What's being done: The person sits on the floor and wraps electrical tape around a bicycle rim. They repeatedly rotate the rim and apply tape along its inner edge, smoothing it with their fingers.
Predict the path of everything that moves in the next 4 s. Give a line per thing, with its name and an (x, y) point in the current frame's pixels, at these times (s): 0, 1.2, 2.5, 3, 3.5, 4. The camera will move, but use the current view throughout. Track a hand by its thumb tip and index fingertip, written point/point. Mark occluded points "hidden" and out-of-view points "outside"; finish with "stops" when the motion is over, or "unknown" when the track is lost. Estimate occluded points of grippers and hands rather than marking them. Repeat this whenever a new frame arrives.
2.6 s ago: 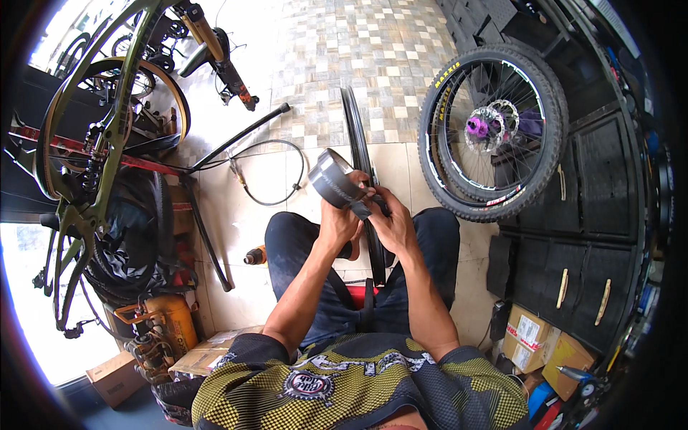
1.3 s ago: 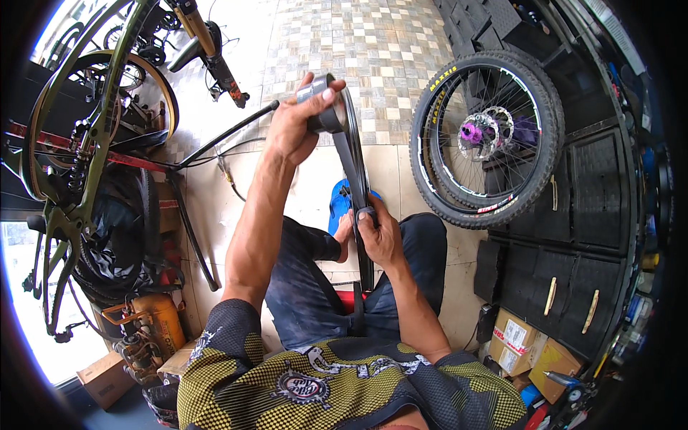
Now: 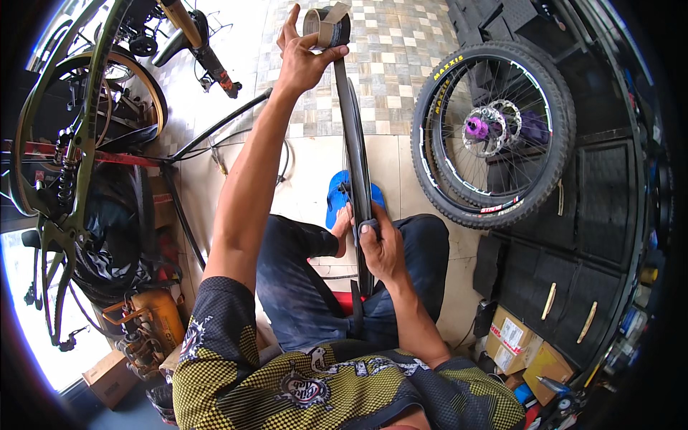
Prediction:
roll of black tape: (327, 29) (333, 42) (337, 56) (337, 58) (327, 60) (328, 60)
small blue-gray cloth: (369, 226) (370, 225) (370, 226) (370, 225) (362, 227) (364, 189)
left hand: (346, 54)/(331, 43) (355, 65)/(339, 55) (358, 78)/(345, 70) (357, 79)/(344, 71) (346, 77)/(339, 82) (345, 76)/(343, 81)
right hand: (362, 226)/(366, 202) (364, 225)/(368, 201) (366, 225)/(368, 200) (365, 225)/(369, 202) (356, 228)/(361, 201) (352, 190)/(362, 182)

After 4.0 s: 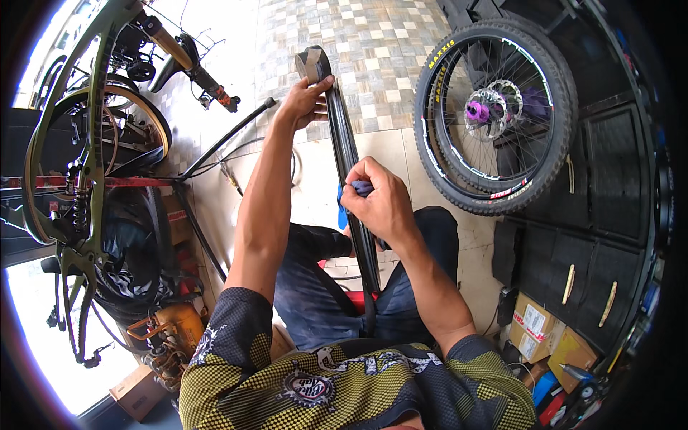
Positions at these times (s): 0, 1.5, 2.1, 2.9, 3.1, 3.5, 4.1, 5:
roll of black tape: (313, 64) (330, 65) (329, 69) (341, 99) (339, 101) (349, 126) (360, 148) (365, 36)
black bicycle wheel without tire: (348, 181) (370, 187) (371, 186) (374, 201) (373, 203) (377, 205) (368, 203) (368, 192)
small blue-gray cloth: (359, 188) (379, 126) (395, 253) (385, 154) (386, 190) (395, 233) (377, 216) (382, 224)
left hand: (332, 78)/(331, 83) (357, 77)/(353, 83) (356, 84)/(353, 87) (373, 126)/(368, 111) (372, 127)/(366, 118) (380, 157)/(375, 141) (384, 171)/(382, 150) (368, 7)/(372, 5)
right hand: (347, 191)/(357, 182) (373, 129)/(385, 125) (384, 252)/(401, 235) (373, 160)/(394, 140) (377, 195)/(395, 170) (385, 232)/(392, 209) (375, 216)/(372, 200) (379, 221)/(377, 205)

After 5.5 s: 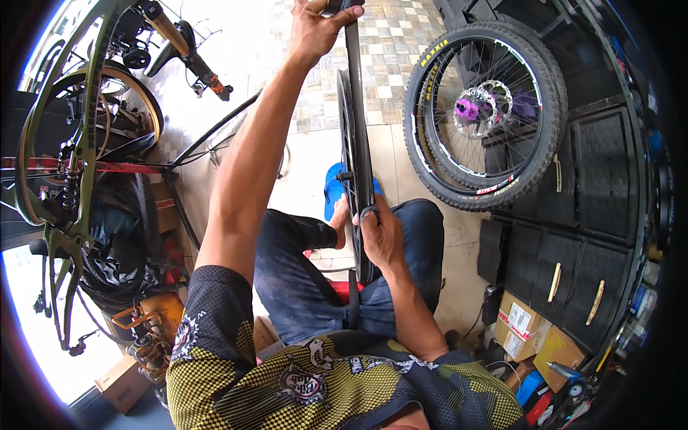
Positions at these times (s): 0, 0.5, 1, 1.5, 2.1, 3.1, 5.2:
roll of black tape: (340, 4) (341, 17) (339, 23) (343, 35) (342, 44) (336, 48) (337, 110)
small blue-gray cloth: (368, 213) (370, 214) (370, 216) (372, 217) (370, 218) (370, 220) (368, 194)
left hand: (360, 11)/(355, 0) (359, 29)/(350, 15) (357, 44)/(341, 33) (360, 52)/(347, 43) (360, 60)/(351, 54) (355, 65)/(343, 60) (364, 141)/(360, 130)
right hand: (365, 208)/(367, 191) (367, 210)/(369, 190) (366, 211)/(370, 190) (368, 212)/(366, 194) (368, 214)/(367, 196) (366, 216)/(368, 195) (363, 192)/(366, 169)

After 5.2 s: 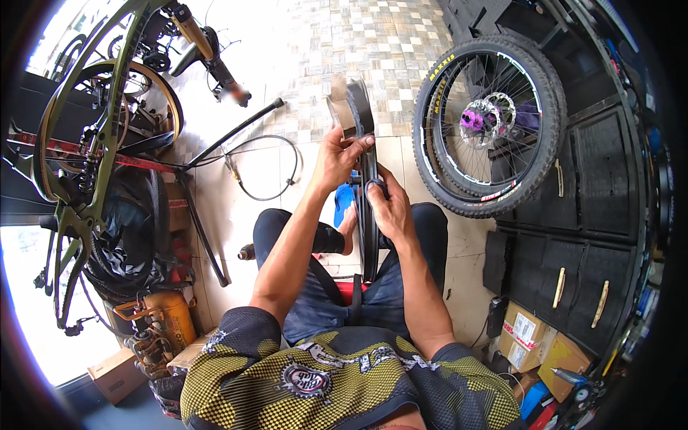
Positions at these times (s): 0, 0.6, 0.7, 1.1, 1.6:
roll of black tape: (348, 109) (352, 64) (354, 64) (360, 13) hidden
left hand: (372, 138)/(369, 128) (377, 79)/(373, 65) (374, 71)/(376, 61) (380, 27)/(377, 23) (385, 10)/outside

